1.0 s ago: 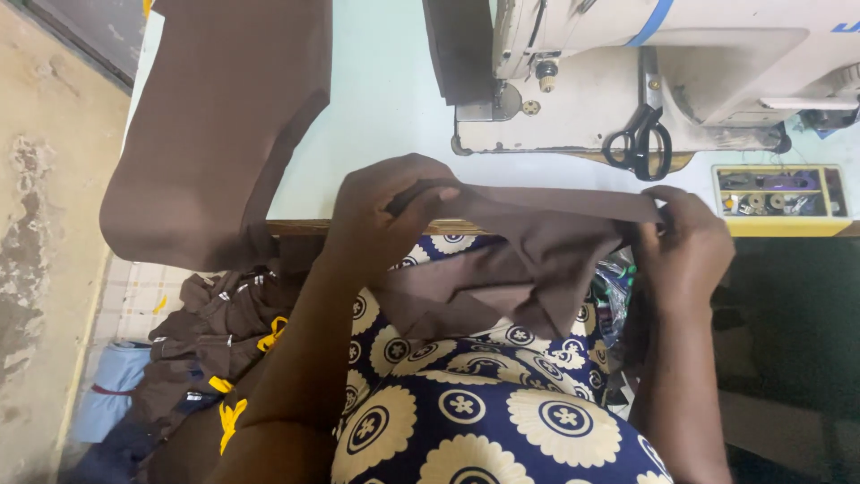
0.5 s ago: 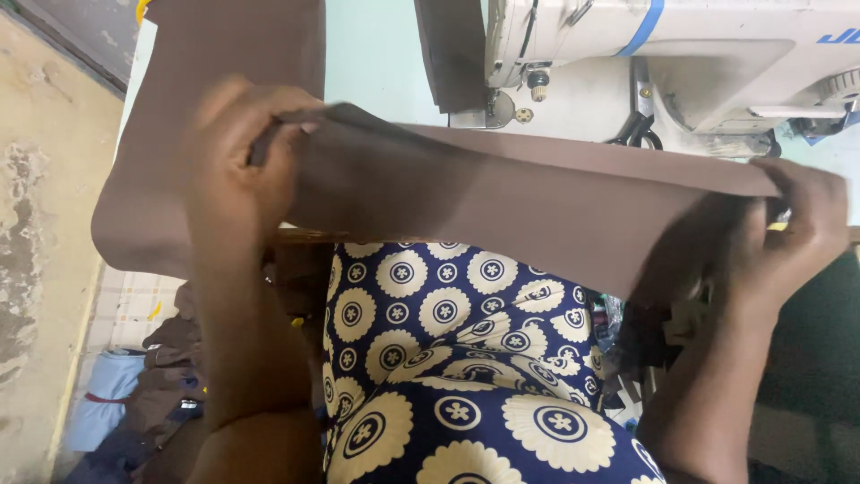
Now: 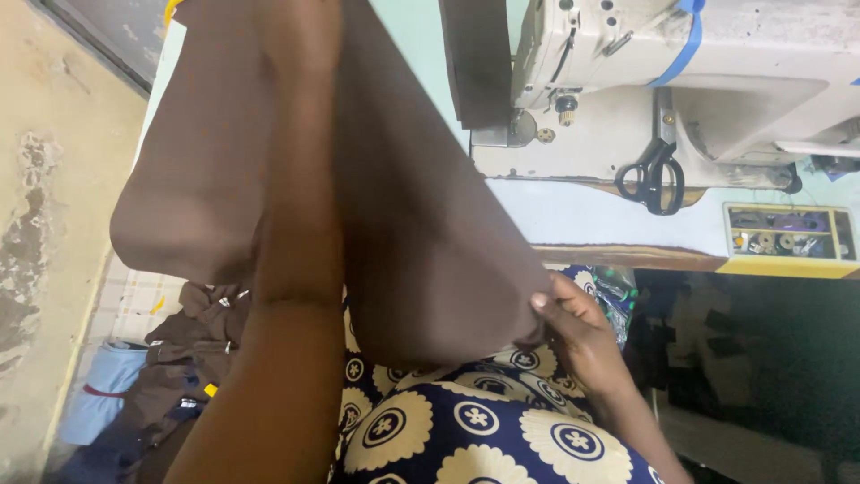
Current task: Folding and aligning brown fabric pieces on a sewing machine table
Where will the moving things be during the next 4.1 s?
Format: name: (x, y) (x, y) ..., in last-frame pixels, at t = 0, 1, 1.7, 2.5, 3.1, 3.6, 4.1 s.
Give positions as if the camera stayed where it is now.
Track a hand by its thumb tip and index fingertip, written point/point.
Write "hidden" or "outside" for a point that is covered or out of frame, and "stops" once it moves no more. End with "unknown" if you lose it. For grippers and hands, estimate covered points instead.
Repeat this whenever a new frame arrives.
long brown fabric strip: (423, 229) (460, 197) (449, 224) (479, 264) (482, 260) (480, 241) (473, 167)
right hand: (538, 304)/(519, 280) (496, 339)/(485, 300) (479, 262)/(466, 248) (483, 345)/(482, 333) (478, 338)/(478, 326) (482, 316)/(480, 306) (495, 282)/(482, 255)

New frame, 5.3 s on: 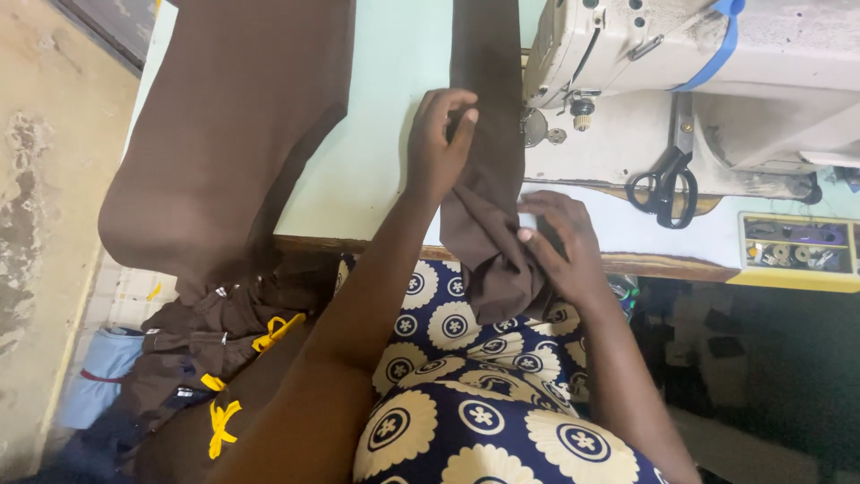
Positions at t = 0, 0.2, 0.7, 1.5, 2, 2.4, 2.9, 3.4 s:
long brown fabric strip: (490, 148) (487, 151) (479, 186) (491, 199) (486, 171) (477, 164) (473, 124) (476, 87)
left hand: (472, 114)/(475, 101) (458, 174)/(464, 171) (476, 286)/(475, 299) (507, 369)/(481, 379) (450, 203)/(475, 169) (508, 236)/(505, 204) (498, 203)/(504, 176) (502, 174)/(500, 136)
right hand: (522, 227)/(519, 209) (508, 255)/(522, 240) (482, 333)/(470, 310) (522, 324)/(510, 290) (487, 367)/(483, 376) (486, 357)/(478, 361) (491, 312)/(485, 300) (507, 253)/(497, 243)

